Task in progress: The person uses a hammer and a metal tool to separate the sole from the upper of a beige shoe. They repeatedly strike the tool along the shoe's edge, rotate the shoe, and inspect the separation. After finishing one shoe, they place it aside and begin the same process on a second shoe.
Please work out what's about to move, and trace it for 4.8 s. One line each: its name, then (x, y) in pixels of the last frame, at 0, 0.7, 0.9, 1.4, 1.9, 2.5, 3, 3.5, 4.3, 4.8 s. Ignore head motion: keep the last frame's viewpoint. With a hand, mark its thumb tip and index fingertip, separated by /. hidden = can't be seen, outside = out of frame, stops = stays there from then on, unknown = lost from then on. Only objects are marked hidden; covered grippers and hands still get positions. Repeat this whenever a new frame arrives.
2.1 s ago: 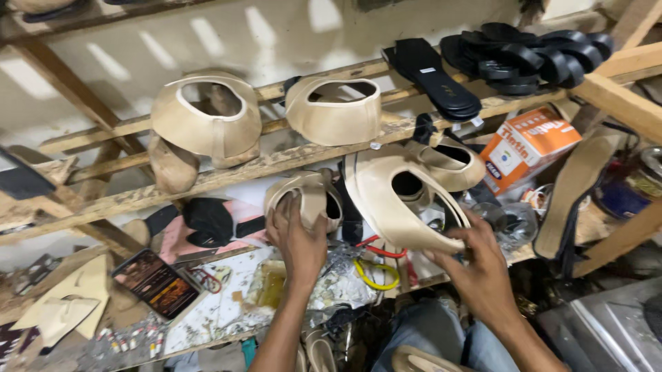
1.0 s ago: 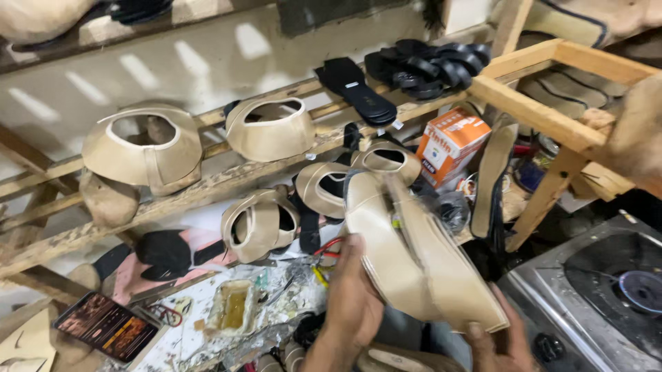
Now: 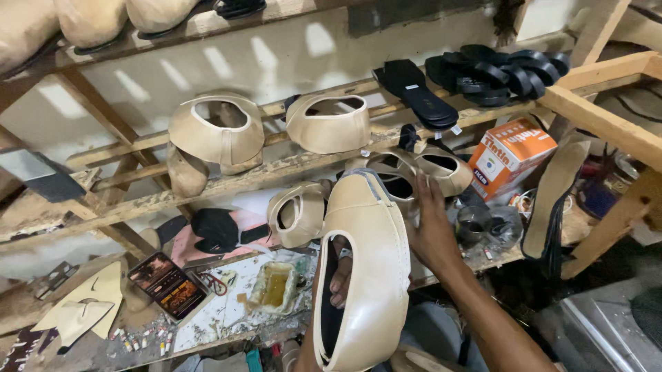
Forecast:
beige shoe upper: (364, 271) (416, 275) (448, 280) (652, 350) outside outside (579, 356) outside outside outside
beige shoe upper: hidden hidden (385, 231) (366, 212) (297, 190) (199, 262) stops
wooden shoe last with insole: (424, 362) (424, 362) (424, 362) (424, 362) (424, 362) outside outside outside outside outside
left hand: (330, 256)/(331, 291) (384, 257)/(429, 251) (432, 284)/(416, 234) (347, 248)/(376, 232) (331, 220)/(340, 199) outside/(429, 349) (451, 346)/(447, 296) outside/(464, 337) (423, 361)/(412, 332) outside/(423, 347)
right hand: (400, 219)/(420, 179) (467, 325)/(469, 300) (464, 342)/(489, 328) outside outside outside outside outside/(588, 368) outside outside

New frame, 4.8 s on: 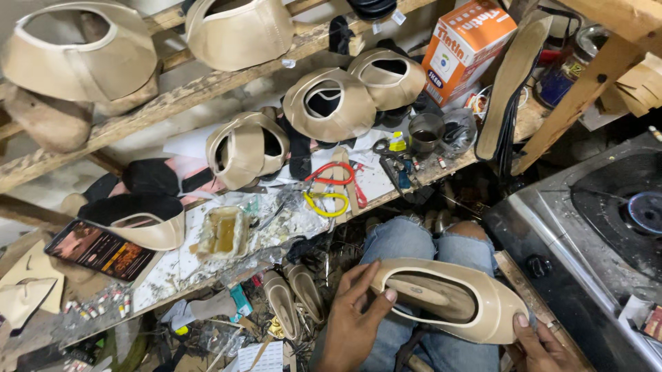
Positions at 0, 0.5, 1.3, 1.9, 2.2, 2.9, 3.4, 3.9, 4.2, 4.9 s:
beige shoe upper: (455, 300) (454, 303) (450, 308) (457, 300) (442, 270) (363, 234) (350, 227) (418, 248) (416, 296) (411, 253)
wooden shoe last with insole: (434, 295) (425, 300) (433, 318) (429, 296) (395, 266) (363, 236) (351, 229) (421, 246) (400, 273) (409, 260)
metal lasting pincers: (395, 170) (395, 170) (395, 170) (395, 170) (395, 170) (392, 162) (398, 163) (460, 269) (505, 338) (437, 265)
left hand: (391, 292)/(381, 262) (384, 285)/(375, 264) (391, 306)/(376, 270) (376, 281)/(369, 262) (475, 330)/(441, 271) (360, 211)/(355, 188) (347, 196)/(337, 168) (416, 267)/(416, 218) (444, 339)/(470, 299) (406, 272)/(419, 232)
right hand: (521, 314)/(512, 312) (520, 324)/(512, 322) (531, 342)/(517, 333) (534, 319)/(531, 314) (503, 299)/(515, 276) (384, 172)/(397, 156) (395, 175)/(407, 167) (465, 300)/(465, 284) (514, 364)/(529, 371) (430, 287)/(440, 271)

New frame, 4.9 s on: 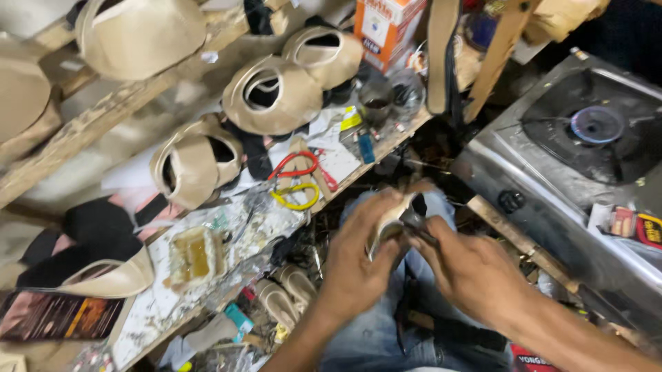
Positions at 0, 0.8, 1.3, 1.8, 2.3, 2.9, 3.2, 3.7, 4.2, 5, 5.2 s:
beige shoe upper: (391, 222) (358, 189) (383, 232) (398, 234) (371, 243) (364, 241) (390, 200) (443, 230) (437, 227) (383, 224) (397, 236)
wooden shoe last with insole: (391, 229) (361, 194) (384, 240) (396, 245) (369, 260) (369, 248) (389, 206) (441, 235) (436, 232) (379, 228) (406, 207)
metal lasting pincers: (419, 227) (448, 183) (425, 222) (426, 226) (393, 229) hidden hidden hidden hidden hidden hidden
hammer with black grip: (429, 324) (429, 324) (429, 324) (429, 324) (429, 324) (422, 319) (420, 317) (528, 239) (531, 231) (395, 335) (395, 335)
left hand: (392, 243)/(393, 199) (358, 160)/(346, 125) (385, 228)/(381, 186) (399, 247)/(400, 205) (364, 233)/(376, 198) (346, 204)/(336, 187) (377, 149)/(370, 141) (449, 181)/(444, 170) (446, 211)/(437, 171) (326, 205)/(310, 179) (342, 227)/(316, 191)
right hand: (418, 250)/(424, 231) (439, 194)/(447, 194) (427, 248)/(431, 257) (429, 252)/(451, 254) (401, 256)/(407, 241) (397, 328)/(387, 305) (410, 322)/(413, 299) (524, 203)/(501, 214) (468, 207)/(474, 224) (446, 279)/(457, 228) (455, 286)/(494, 214)

